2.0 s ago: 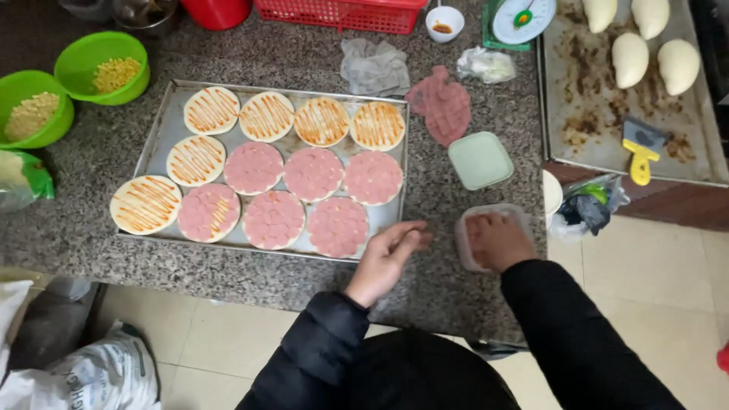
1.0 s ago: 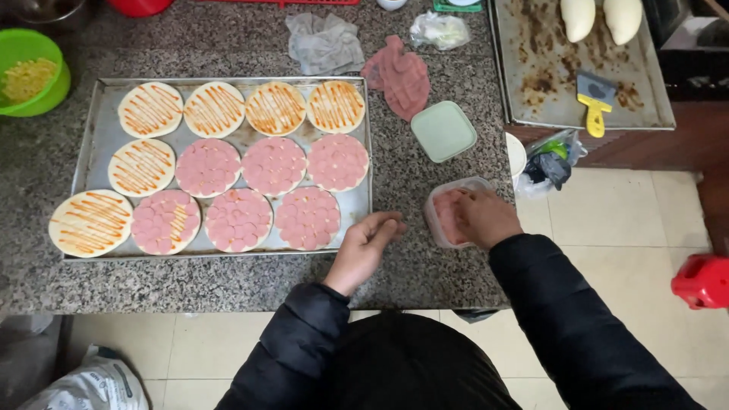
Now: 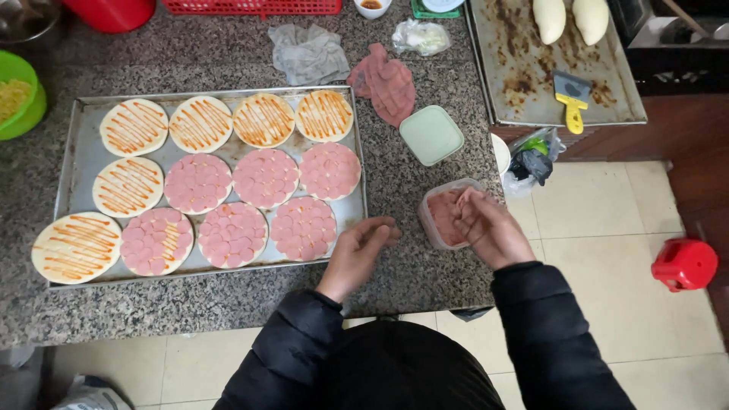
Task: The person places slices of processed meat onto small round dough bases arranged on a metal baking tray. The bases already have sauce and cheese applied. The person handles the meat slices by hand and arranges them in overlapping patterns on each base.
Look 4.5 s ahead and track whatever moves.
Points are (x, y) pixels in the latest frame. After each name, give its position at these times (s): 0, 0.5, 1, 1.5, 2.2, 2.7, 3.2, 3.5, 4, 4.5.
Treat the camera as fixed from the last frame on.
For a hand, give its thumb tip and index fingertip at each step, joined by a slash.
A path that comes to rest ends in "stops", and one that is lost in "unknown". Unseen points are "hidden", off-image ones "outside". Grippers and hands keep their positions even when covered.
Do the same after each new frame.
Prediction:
bunch of pink meat slices: (466, 206) (346, 241) (298, 253) (199, 252) (186, 260) (212, 245) (201, 247) (214, 246) (206, 237) (212, 234)
left hand: (386, 229)/(394, 221) (336, 249)/(333, 226) (287, 260)/(288, 255) (173, 238)/(177, 237) (149, 261)/(156, 267) (176, 257)/(179, 272) (178, 260)/(173, 279) (162, 260)/(154, 272) (154, 234)/(155, 235) (143, 224)/(143, 234)
right hand: (474, 195)/(466, 200) (350, 229)/(347, 241) (292, 242)/(295, 249) (205, 245)/(213, 259) (172, 252)/(185, 261) (204, 237)/(210, 247) (193, 233)/(197, 248) (211, 232)/(210, 244) (203, 225)/(206, 233) (215, 223)/(218, 227)

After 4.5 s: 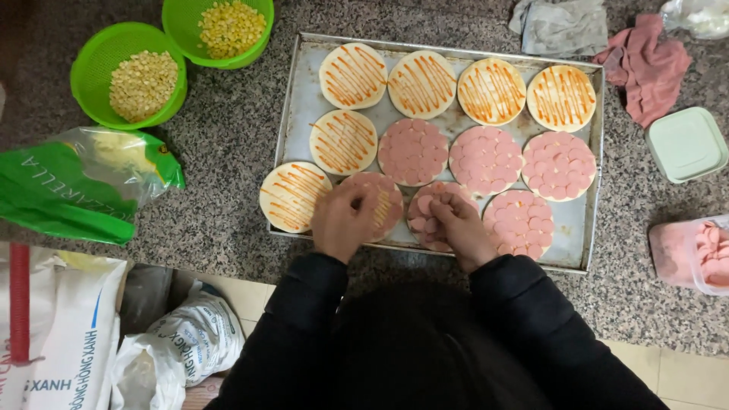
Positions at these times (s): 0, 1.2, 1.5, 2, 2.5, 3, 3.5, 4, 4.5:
left hand: (379, 195)/(369, 202) (409, 212)/(399, 214) (409, 203)/(401, 218) (399, 206)/(401, 207) (385, 203)/(370, 215) (388, 200)/(374, 210) (380, 196)/(373, 195) (382, 205)/(370, 214) (403, 215)/(397, 217)
right hand: (432, 203)/(431, 207) (415, 210)/(415, 209) (413, 215)/(410, 209) (417, 207)/(416, 213) (424, 206)/(422, 208) (421, 204)/(416, 210) (421, 205)/(416, 215) (425, 212)/(424, 213) (423, 216)/(423, 213)

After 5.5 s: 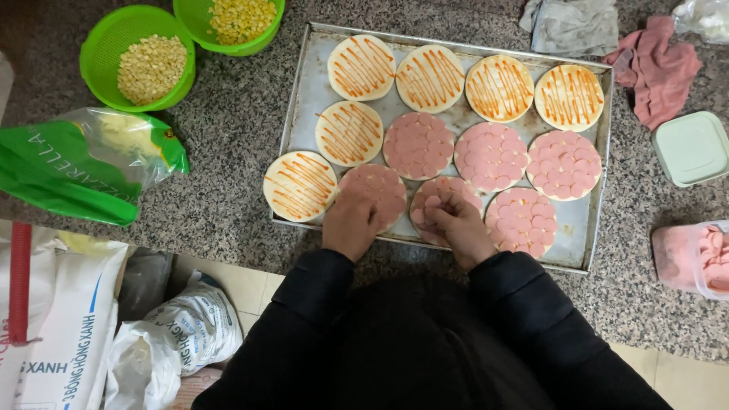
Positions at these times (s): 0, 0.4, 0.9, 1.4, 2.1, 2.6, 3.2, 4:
bunch of pink meat slices: (431, 211) (426, 211) (407, 219) (395, 206) (389, 140) (389, 138) (380, 138) (390, 148)
left hand: (382, 212)/(372, 213) (396, 208)/(392, 212) (397, 213)/(391, 222) (382, 195)/(374, 194) (354, 113)/(350, 116) (355, 108)/(347, 118) (366, 111)/(360, 115) (357, 119)/(348, 126)
right hand: (425, 208)/(432, 207) (426, 206)/(432, 208) (406, 214)/(409, 212) (381, 198)/(386, 200) (387, 133)/(390, 137) (388, 134)/(395, 135) (382, 131)/(382, 135) (384, 155)/(393, 144)

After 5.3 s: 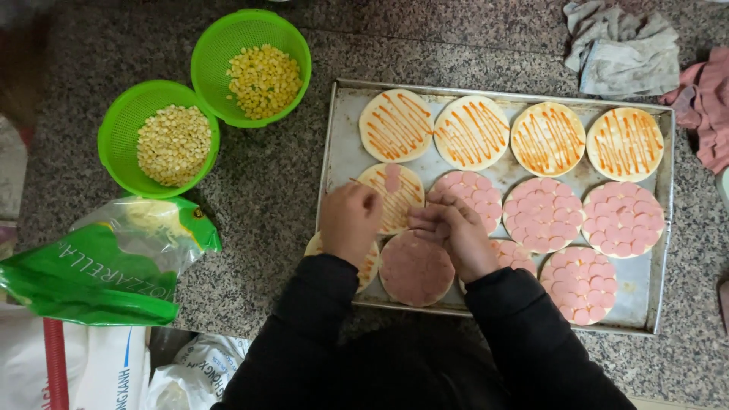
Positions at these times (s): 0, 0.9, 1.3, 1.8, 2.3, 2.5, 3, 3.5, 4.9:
bunch of pink meat slices: (428, 221) (436, 221) (434, 224) (439, 223) (442, 222) (444, 220) hidden hidden hidden
left hand: (377, 195)/(372, 203) (385, 195)/(378, 206) (428, 235)/(421, 232) (388, 214)/(383, 215) (387, 207)/(377, 214) (383, 209)/(375, 214) (467, 271)/(463, 269) (570, 314)/(576, 308) (677, 336)/(665, 327)
right hand: (434, 207)/(426, 196) (455, 196)/(433, 196) (470, 190)/(432, 182) (473, 193)/(435, 192) (469, 197)/(431, 198) (470, 196)/(431, 197) (473, 223)/(454, 217) (614, 266)/(584, 251) (687, 321)/(694, 282)

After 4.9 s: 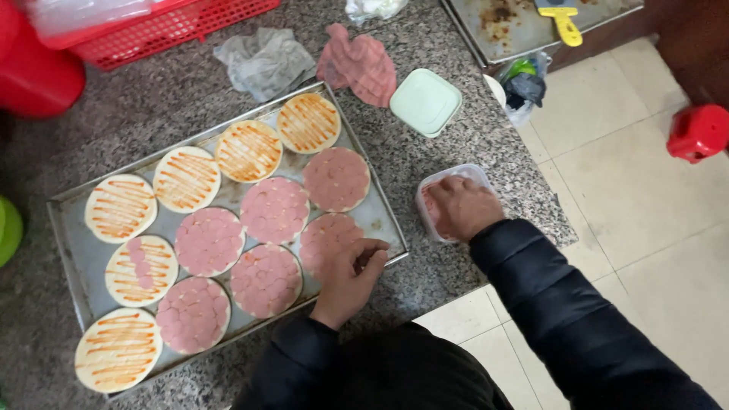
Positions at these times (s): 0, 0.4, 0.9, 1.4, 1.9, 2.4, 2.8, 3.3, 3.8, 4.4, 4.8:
bunch of pink meat slices: hidden (438, 201) (439, 204) (456, 195) (348, 241) (218, 284) (175, 295) (184, 271) (187, 275) (175, 274) (168, 256)
left hand: (378, 249)/(384, 245) (376, 252)/(382, 248) (376, 257)/(382, 252) (375, 254)/(379, 250) (331, 248)/(333, 243) (209, 284)/(211, 293) (131, 316)/(135, 312) (153, 295)/(154, 304) (140, 290)/(140, 296) (122, 283)/(122, 283) (120, 256)/(125, 258)
right hand: (440, 224)/(429, 190) (440, 216)/(429, 191) (434, 218)/(428, 197) (453, 196)/(451, 195) (354, 236)/(348, 247) (220, 261)/(222, 271) (167, 278)/(170, 290) (181, 262)/(184, 276) (184, 274)/(190, 285) (170, 271)/(171, 271) (164, 251)/(165, 250)

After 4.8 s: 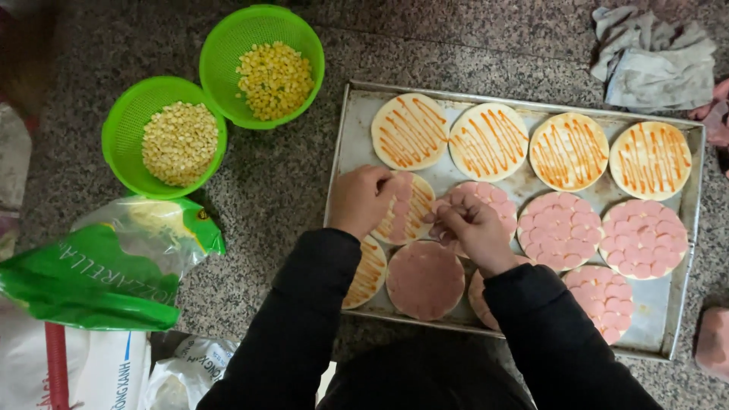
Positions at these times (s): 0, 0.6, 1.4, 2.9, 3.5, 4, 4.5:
bunch of pink meat slices: (442, 216) (444, 212) (421, 210) (420, 209) (405, 218) (409, 216) (414, 217)
left hand: (396, 185)/(390, 186) (391, 176)/(380, 179) (419, 204)/(412, 200) (379, 184)/(363, 191) (362, 194)/(357, 196) (370, 197)/(360, 203) (349, 193)/(343, 200)
right hand: (442, 210)/(440, 207) (442, 206)/(445, 208) (425, 197)/(420, 197) (419, 203)/(416, 196) (406, 211)/(401, 201) (413, 206)/(405, 200) (419, 206)/(411, 201)

